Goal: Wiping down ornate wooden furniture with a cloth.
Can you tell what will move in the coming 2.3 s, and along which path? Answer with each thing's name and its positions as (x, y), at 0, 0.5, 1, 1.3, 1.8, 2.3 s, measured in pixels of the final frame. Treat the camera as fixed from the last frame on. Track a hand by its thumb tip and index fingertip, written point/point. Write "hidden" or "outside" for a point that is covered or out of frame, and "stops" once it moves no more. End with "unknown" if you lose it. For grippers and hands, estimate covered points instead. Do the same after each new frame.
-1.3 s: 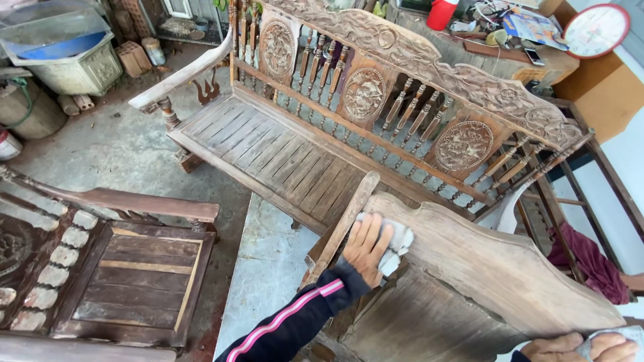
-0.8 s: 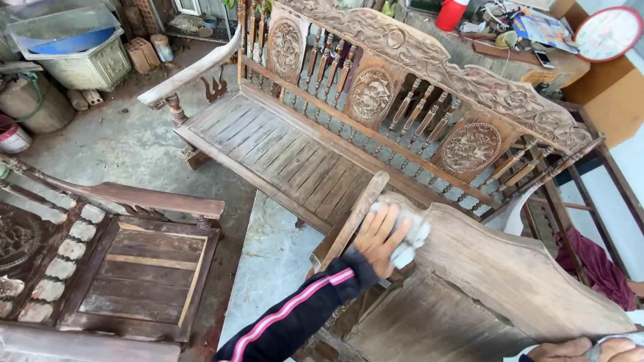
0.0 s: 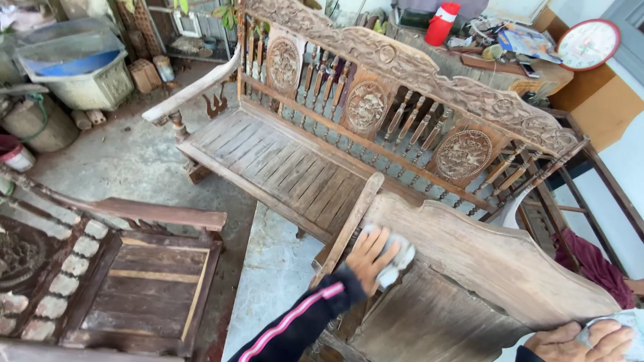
small grey-white cloth: (393, 255) (400, 170) (393, 171) (393, 170) (392, 172) (389, 167)
pale blue-green and white cloth: (616, 332) (455, 242) (428, 219) (542, 285) (590, 312) (577, 337)
left hand: (385, 271)/(395, 242) (389, 177)/(395, 147) (386, 184)/(391, 152) (384, 182)/(389, 151) (384, 178)/(387, 152) (385, 174)/(388, 151)
right hand: (573, 328)/(612, 328) (412, 243)/(426, 226) (397, 228)/(403, 203) (489, 264)/(515, 254) (522, 282)/(553, 272) (529, 320)/(558, 311)

